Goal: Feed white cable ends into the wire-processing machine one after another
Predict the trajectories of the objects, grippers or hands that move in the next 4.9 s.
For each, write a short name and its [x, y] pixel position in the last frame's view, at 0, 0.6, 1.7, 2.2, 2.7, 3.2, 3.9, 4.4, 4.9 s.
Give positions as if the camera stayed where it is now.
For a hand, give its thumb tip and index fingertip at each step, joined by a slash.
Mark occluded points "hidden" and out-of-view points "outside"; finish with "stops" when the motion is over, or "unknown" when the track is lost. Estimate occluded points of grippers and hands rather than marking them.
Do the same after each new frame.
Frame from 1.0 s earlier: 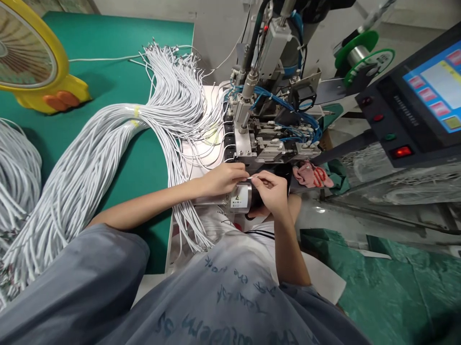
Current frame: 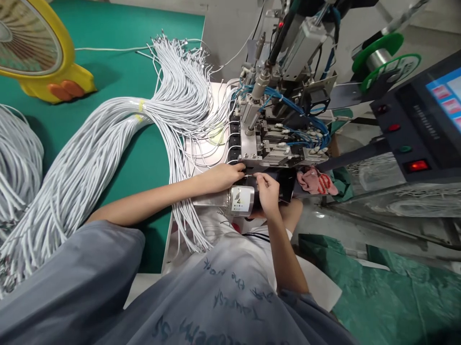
white cable: [249, 175] [248, 175] [232, 147] [232, 147] [230, 148] hidden hidden hidden hidden
white cable: hidden hidden hidden hidden [222, 218] [258, 188] [254, 188] [255, 187] [252, 182]
left hand: [236, 176]/[237, 180] [235, 176]/[245, 174] [221, 157]/[222, 161] [224, 152]/[222, 158] [254, 195]/[249, 198] [251, 184]/[256, 187] [244, 185]/[256, 191] [249, 185]/[253, 189] [245, 181]/[245, 186]
right hand: [258, 175]/[253, 177] [252, 173]/[251, 181] [200, 186]/[194, 184] [197, 186]/[195, 183] [230, 212]/[223, 215] [266, 186]/[260, 183] [257, 184]/[256, 187] [258, 184]/[256, 186] [255, 182]/[251, 182]

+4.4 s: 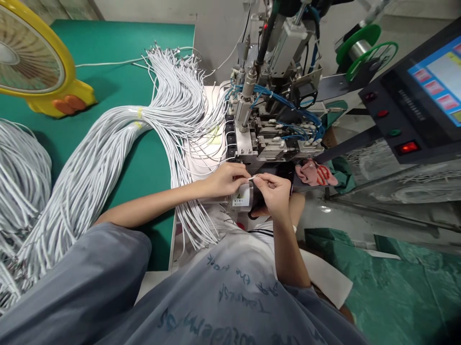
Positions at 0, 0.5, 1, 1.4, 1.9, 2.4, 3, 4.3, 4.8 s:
white cable: [251, 178] [248, 174] [248, 176] [248, 178] [246, 167] [247, 168] [246, 168] [229, 159] hidden
left hand: [247, 179]/[251, 183] [243, 176]/[243, 180] [247, 179]/[241, 182] [243, 177]/[244, 182] [241, 172]/[236, 178] [235, 173]/[245, 173] [232, 174]/[240, 172] [258, 193]/[262, 190] [259, 191]/[261, 195]
right hand: [255, 177]/[253, 180] [252, 176]/[248, 176] [251, 176]/[248, 177] [252, 179]/[251, 185] [253, 170]/[248, 172] [249, 169]/[249, 174] [248, 167]/[248, 176] [264, 192]/[265, 191] [265, 191]/[263, 191]

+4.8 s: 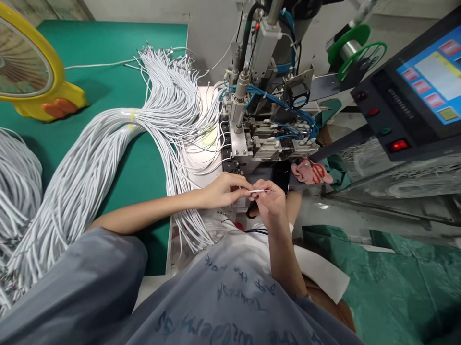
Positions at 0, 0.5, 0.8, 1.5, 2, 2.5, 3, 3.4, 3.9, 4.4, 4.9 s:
white cable: [255, 191] [251, 191] [250, 191] [245, 174] [243, 169] [242, 169] [227, 157] [227, 158] [224, 159] hidden hidden
white cable: hidden hidden hidden hidden hidden hidden hidden hidden [187, 220] [215, 209] [254, 194]
left hand: [254, 192]/[256, 196] [251, 190]/[251, 197] [251, 191]/[251, 196] [239, 178]/[240, 183] [232, 173]/[238, 174] [229, 174]/[234, 174] [218, 165]/[222, 166] [217, 161]/[220, 164] [232, 177]/[233, 178] [253, 218]/[250, 221] [251, 192]/[255, 192]
right hand: [259, 191]/[258, 191] [256, 190]/[251, 191] [254, 189]/[250, 193] [254, 175]/[249, 179] [245, 169]/[246, 175] [244, 168]/[245, 176] [251, 181]/[247, 190] [199, 210]/[198, 218] [190, 219]/[190, 220] [217, 209]/[215, 210] [265, 191]/[262, 187]

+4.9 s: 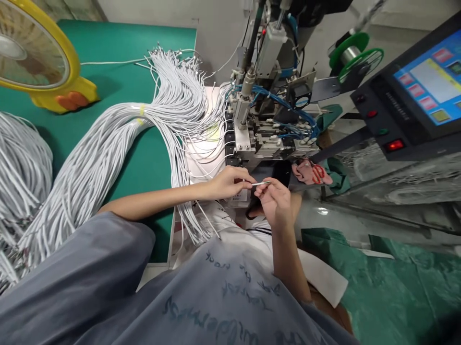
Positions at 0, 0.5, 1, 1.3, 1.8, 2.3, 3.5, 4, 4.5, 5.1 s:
white cable: [257, 184] [256, 182] [252, 183] [251, 179] [249, 169] [245, 165] [235, 158] [229, 154] hidden hidden
white cable: hidden hidden hidden hidden hidden hidden [203, 209] [257, 183] [256, 183] [252, 183]
left hand: [253, 184]/[257, 186] [255, 182]/[255, 188] [249, 184]/[252, 189] [243, 181]/[247, 185] [242, 174]/[242, 178] [234, 169]/[240, 169] [238, 170]/[236, 171] [255, 184]/[256, 188] [255, 185]/[256, 191] [250, 184]/[252, 188]
right hand: [267, 183]/[264, 181] [259, 182]/[257, 181] [254, 183]/[252, 188] [254, 181]/[251, 185] [254, 172]/[249, 175] [248, 165]/[248, 172] [210, 215]/[208, 218] [270, 184]/[260, 182] [262, 186]/[257, 184] [257, 182]/[254, 184]

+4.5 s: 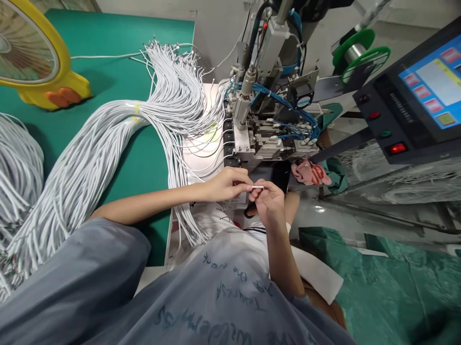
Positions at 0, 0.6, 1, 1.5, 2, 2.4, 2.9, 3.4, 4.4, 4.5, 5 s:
white cable: [256, 187] [251, 187] [252, 186] [250, 181] [249, 177] [243, 167] [243, 167] [238, 167] [225, 155] [225, 155] hidden
white cable: hidden hidden hidden hidden hidden hidden hidden hidden [254, 201] [249, 193] [259, 198]
left hand: [255, 188]/[255, 195] [249, 187]/[252, 191] [250, 186]/[247, 191] [247, 185]/[248, 187] [246, 180]/[245, 184] [235, 170]/[232, 175] [233, 171]/[242, 169] [223, 167]/[223, 172] [254, 208]/[252, 208] [254, 204]/[253, 201] [253, 200]/[250, 203]
right hand: [261, 190]/[257, 187] [257, 185]/[253, 187] [256, 184]/[250, 189] [256, 179]/[256, 193] [254, 175]/[251, 185] [249, 166]/[248, 174] [246, 165]/[247, 174] [251, 164]/[251, 174] unknown

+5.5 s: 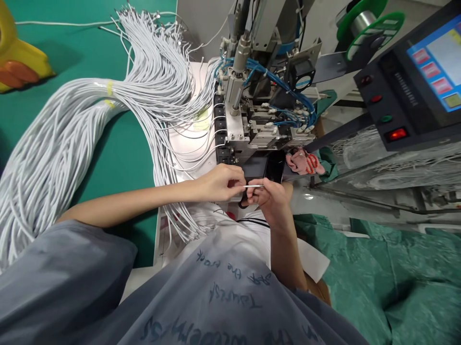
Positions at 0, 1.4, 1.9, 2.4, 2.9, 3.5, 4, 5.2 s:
white cable: [253, 186] [247, 182] [245, 176] [237, 157] [235, 155] [231, 154] [219, 141] [221, 144]
left hand: [243, 187]/[241, 193] [249, 185]/[246, 188] [245, 179]/[242, 184] [230, 160]/[226, 166] [227, 163]/[234, 160] [218, 163]/[219, 166] [210, 146]/[215, 149] [247, 176]/[249, 183]
right hand: [264, 178]/[251, 184] [249, 181]/[245, 186] [251, 175]/[246, 184] [245, 158]/[241, 165] [240, 155]/[242, 165] [239, 153]/[241, 165] [205, 196]/[201, 198] [252, 178]/[250, 177]

